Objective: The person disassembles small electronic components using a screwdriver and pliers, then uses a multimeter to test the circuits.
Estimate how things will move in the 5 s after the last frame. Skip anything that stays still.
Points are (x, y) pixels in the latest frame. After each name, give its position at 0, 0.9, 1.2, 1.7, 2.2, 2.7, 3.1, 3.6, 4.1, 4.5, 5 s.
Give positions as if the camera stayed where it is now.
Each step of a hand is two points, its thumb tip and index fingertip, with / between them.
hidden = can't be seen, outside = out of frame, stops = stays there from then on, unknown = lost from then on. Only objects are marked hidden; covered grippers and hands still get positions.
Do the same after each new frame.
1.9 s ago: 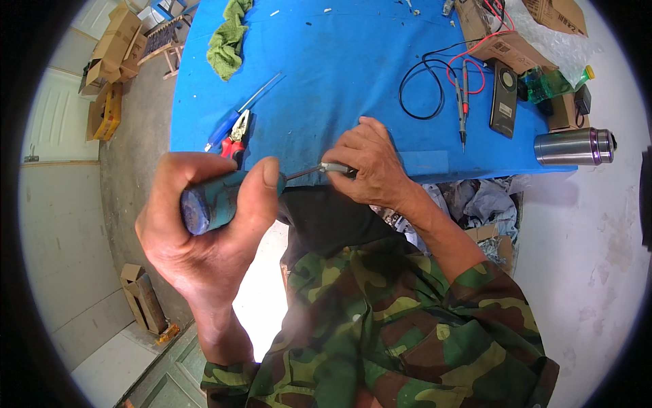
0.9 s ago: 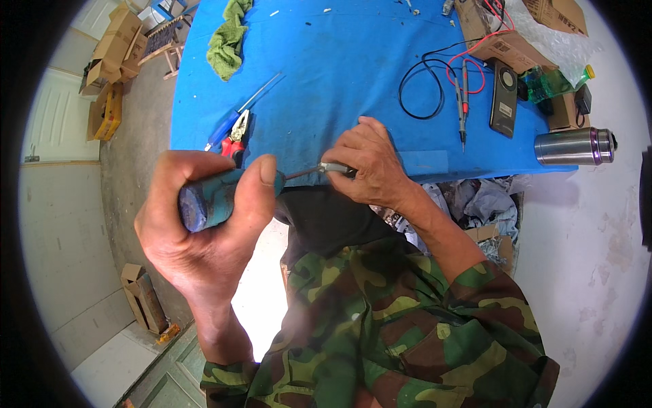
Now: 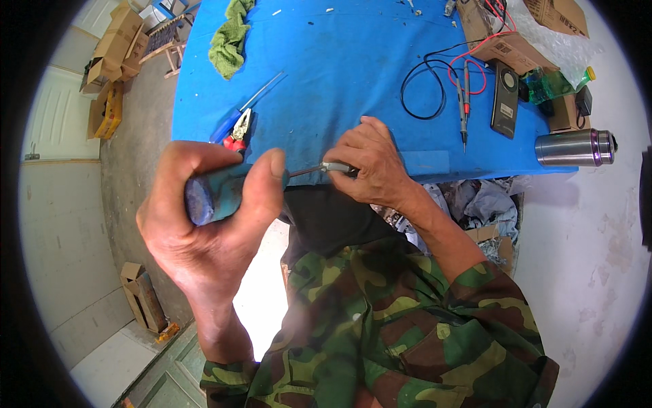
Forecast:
teal-handled screwdriver: (234, 188) (275, 160) (310, 156) (338, 131) (315, 142) (300, 166) (303, 150) (293, 150) (301, 140) (316, 124) (315, 129)
red and black pliers: (237, 138) hidden hidden (239, 139) (223, 164) (195, 265) (104, 264) (86, 259) hidden (67, 136) (243, 140)
left hand: (270, 159)/(230, 167) (332, 153)/(266, 153) (322, 193)/(264, 141) (249, 161)/(220, 155) (227, 185)/(223, 177) (221, 313)/(127, 252) (143, 337)/(69, 254) (125, 299)/(51, 256) unknown
right hand: (337, 170)/(335, 163) (262, 210)/(244, 138) (257, 186)/(258, 129) (279, 133)/(280, 128) (263, 146)/(263, 143) (252, 176)/(254, 161) (254, 165)/(262, 155) (252, 166)/(263, 161) (259, 156)/(270, 151) (270, 135)/(278, 132) (267, 140)/(271, 137)

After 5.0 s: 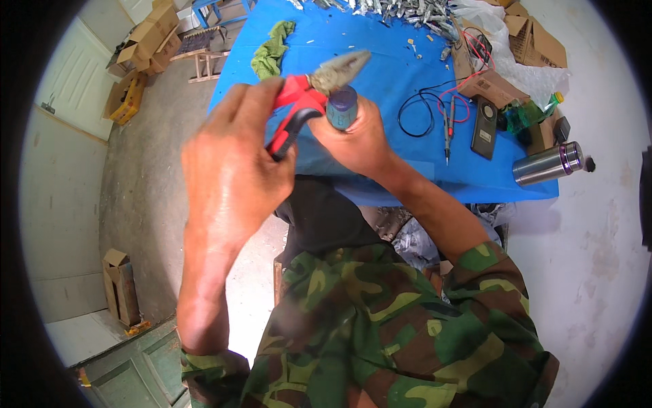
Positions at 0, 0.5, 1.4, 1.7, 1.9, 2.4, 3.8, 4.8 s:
teal-handled screwdriver: (341, 112) (398, 113) (363, 158) (373, 159) (379, 167) (381, 212) (390, 212) (357, 157)
red and black pliers: (307, 95) (267, 118) (277, 146) stops
small silver metal component: (346, 160) (346, 160) (350, 160) (351, 160) (353, 167) (354, 205) (355, 213) (345, 165)
left hand: (281, 141)/(280, 88) (264, 145)/(253, 116) (282, 163)/(264, 142) (294, 164)/(278, 139) (341, 186)/(335, 175) (346, 210)/(346, 198) (347, 215)/(350, 212) (329, 190)/(327, 181)
right hand: (308, 114)/(311, 112) (353, 101)/(354, 101) (354, 165)/(351, 151) (364, 168)/(363, 157) (361, 184)/(362, 169) (356, 218)/(357, 197) (361, 221)/(359, 209) (352, 166)/(357, 161)

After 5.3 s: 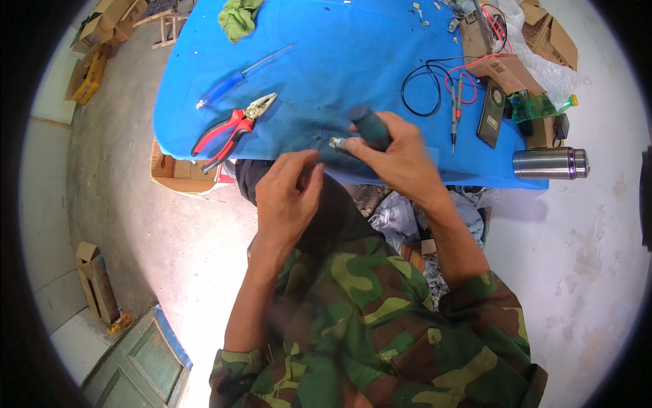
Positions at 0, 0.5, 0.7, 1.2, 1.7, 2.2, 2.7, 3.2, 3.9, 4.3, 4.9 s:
teal-handled screwdriver: (373, 131) (310, 225) (237, 234) (234, 176) (266, 159) (281, 154) (292, 152) (296, 149) (306, 130) (325, 126) (367, 119)
small silver metal component: (339, 144) (353, 148) (353, 148) (339, 145) (339, 144) (338, 144) (338, 145) (339, 145) (338, 144) (365, 152) (365, 152)
left hand: (319, 170)/(315, 155) (298, 226)/(288, 189) (155, 256)/(187, 199) (167, 216)/(168, 152) (221, 188)/(200, 130) (258, 180)/(220, 129) (276, 174)/(232, 131) (283, 168)/(237, 127) (340, 143)/(310, 104) (361, 136)/(339, 104) (268, 136)/(225, 103)
right hand: (350, 145)/(360, 134) (308, 245)/(309, 197) (351, 171)/(358, 132) (342, 148)/(337, 141) (342, 148)/(338, 140) (341, 148)/(338, 140) (341, 148)/(338, 140) (341, 149)/(337, 140) (341, 148)/(337, 139) (327, 171)/(334, 102) (312, 106)/(316, 66)

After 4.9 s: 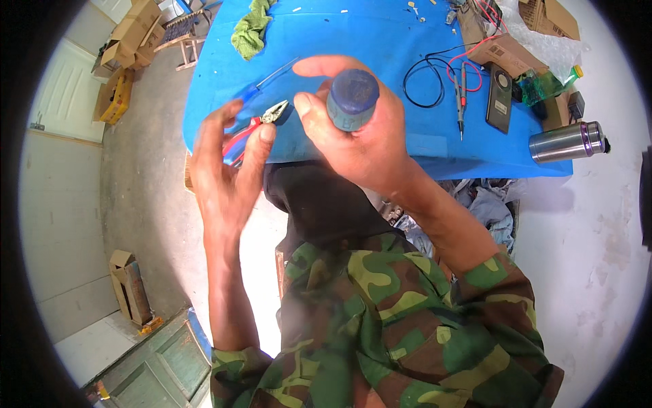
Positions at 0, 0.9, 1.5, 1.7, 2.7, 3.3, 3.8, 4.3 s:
teal-handled screwdriver: (350, 106) (351, 99) (342, 100) (335, 105) (377, 70) (463, 80) (349, 141) (366, 162)
red and black pliers: (256, 124) (190, 118) hidden (232, 96) outside (265, 134) (269, 115) (269, 115)
small silver metal component: (358, 137) (358, 137) (358, 137) (358, 137) (358, 137) (358, 137) (349, 155) (342, 168)
left hand: (275, 131)/(241, 108) (180, 158)/(188, 135) unknown
right hand: (303, 101)/(301, 69) (300, 98)/(298, 96) (300, 106)/(298, 101) (297, 108)/(298, 99) (330, 71)/(329, 71) (455, 42)/(451, 46) (351, 146)/(345, 127) (357, 181)/(357, 173)

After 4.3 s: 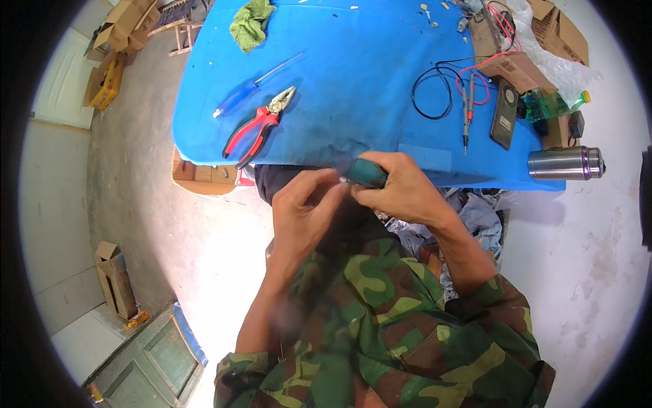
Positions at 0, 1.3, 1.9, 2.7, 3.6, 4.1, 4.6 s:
teal-handled screwdriver: (369, 174) (375, 216) (386, 218) (393, 199) (565, 241) (465, 232) (425, 229)
small silver metal component: (344, 181) (346, 210) (345, 219) (358, 205) (544, 220) (431, 227) (391, 234)
left hand: (340, 186)/(334, 175) (330, 203)/(340, 208) (305, 213)/(329, 234) (329, 215)/(351, 211) (451, 260)/(456, 235) (397, 237)/(396, 215) (383, 242)/(380, 224)
right hand: (359, 194)/(357, 185) (352, 220)/(355, 210) (351, 232)/(347, 214) (365, 215)/(363, 199) (544, 231)/(543, 217) (433, 241)/(433, 221) (400, 249)/(398, 225)

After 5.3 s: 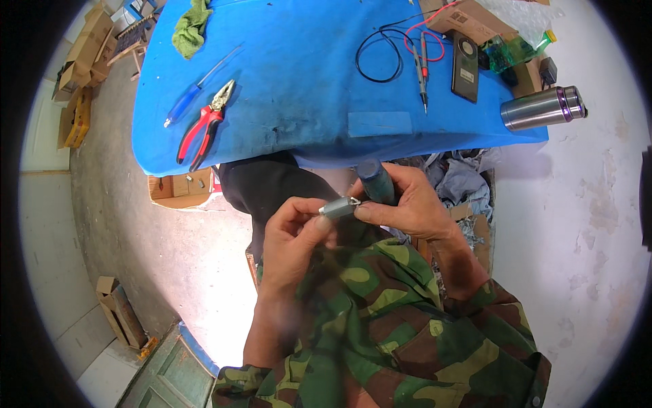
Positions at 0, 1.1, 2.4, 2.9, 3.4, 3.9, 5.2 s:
teal-handled screwdriver: (378, 186) (380, 165) (232, 57) (243, 46) stops
small silver metal component: (339, 208) (327, 209) (253, 198) (246, 186) (287, 223) (284, 225) (301, 239)
left hand: (324, 218)/(324, 209) (311, 210)/(328, 211) (256, 207)/(256, 192) (243, 201)/(252, 185) (285, 235)/(289, 215) (284, 241)/(289, 222) (300, 249)/(300, 235)
right hand: (360, 216)/(356, 196) (354, 187)/(353, 175) (248, 58)/(223, 51) (256, 165)/(247, 159) (290, 204)/(283, 204) (293, 206)/(287, 200) (301, 224)/(301, 223)

